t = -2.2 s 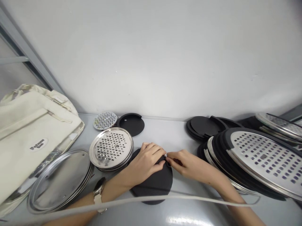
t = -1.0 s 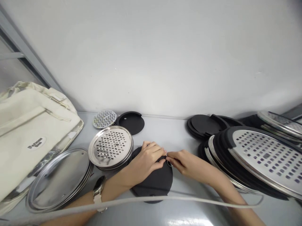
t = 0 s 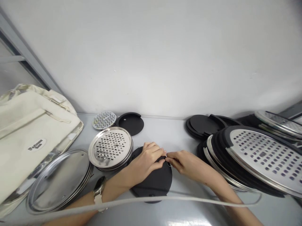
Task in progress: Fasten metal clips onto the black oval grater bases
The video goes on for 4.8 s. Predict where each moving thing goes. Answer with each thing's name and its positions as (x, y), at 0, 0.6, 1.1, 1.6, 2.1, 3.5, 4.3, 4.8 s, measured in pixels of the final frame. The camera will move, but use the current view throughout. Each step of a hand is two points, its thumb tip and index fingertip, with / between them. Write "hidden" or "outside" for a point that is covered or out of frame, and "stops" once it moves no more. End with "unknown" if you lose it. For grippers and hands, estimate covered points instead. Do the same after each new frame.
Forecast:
small metal clip with ring: (168, 159) (167, 159) (166, 158) (166, 155) (167, 156) (166, 155) (161, 149) (161, 148)
left hand: (166, 161)/(169, 160) (164, 160)/(168, 157) (159, 152)/(166, 153) (158, 154)/(164, 156) (158, 154)/(168, 154) (164, 160)/(167, 154) (157, 150)/(163, 152) (154, 149)/(160, 144)
right hand: (168, 158)/(173, 167) (169, 159)/(175, 167) (168, 159)/(177, 167) (168, 158)/(176, 166) (169, 158)/(176, 165) (169, 155)/(178, 165) (165, 152)/(162, 152) (167, 147)/(166, 153)

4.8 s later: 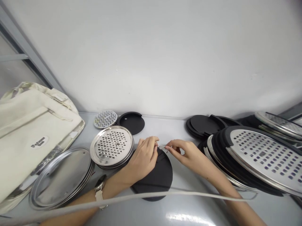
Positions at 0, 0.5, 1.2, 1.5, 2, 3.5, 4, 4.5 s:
small metal clip with ring: (162, 148) (164, 153) (165, 155) (165, 157) stops
left hand: (155, 148)/(161, 143) (156, 149)/(161, 149) (159, 152)/(165, 155) (157, 152)/(165, 154) (163, 159)/(164, 156) (165, 159)/(170, 156) (165, 159)/(169, 154) (165, 159)/(168, 154)
right hand: (168, 146)/(167, 152) (168, 154)/(174, 160) (166, 154)/(173, 160) (165, 155)/(174, 162) (168, 158)/(176, 162) (168, 158)/(179, 168) stops

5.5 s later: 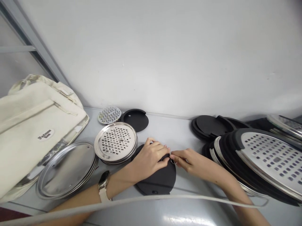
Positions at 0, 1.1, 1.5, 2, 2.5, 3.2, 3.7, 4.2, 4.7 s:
small metal clip with ring: (171, 158) (172, 157) (172, 158) (172, 157) (172, 153) (172, 146) (171, 148) (172, 143) (179, 138)
left hand: (170, 158)/(171, 154) (170, 158)/(171, 155) (170, 159)/(173, 156) (171, 159)/(173, 155) (162, 155)/(173, 153) (158, 153)/(174, 147) (162, 152)/(174, 149) (162, 151)/(168, 144) (172, 157)/(167, 151)
right hand: (171, 156)/(180, 167) (172, 157)/(181, 167) (173, 158)/(182, 169) (173, 158)/(182, 169) (174, 157)/(184, 165) (175, 150)/(180, 158) (174, 151)/(177, 159) (176, 147)/(176, 154) (180, 142)/(178, 142)

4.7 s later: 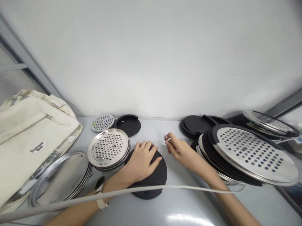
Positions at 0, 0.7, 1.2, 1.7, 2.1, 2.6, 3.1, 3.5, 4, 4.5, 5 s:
black oval grater base with orange dot: (147, 173) (152, 176) (153, 175) (153, 176) (153, 177) (153, 176) (158, 176) stops
small metal clip with ring: (167, 139) (157, 145) (158, 148) stops
left hand: (161, 158)/(157, 152) (160, 151)/(152, 151) (153, 149)/(157, 152) stops
right hand: (168, 142)/(166, 143) (164, 145)/(160, 147) (162, 148)/(158, 150) (161, 152)/(158, 153) (162, 151)/(158, 150) (156, 155)/(153, 149) (157, 157)/(155, 148) (161, 149)/(158, 151) (160, 150)/(159, 153) stops

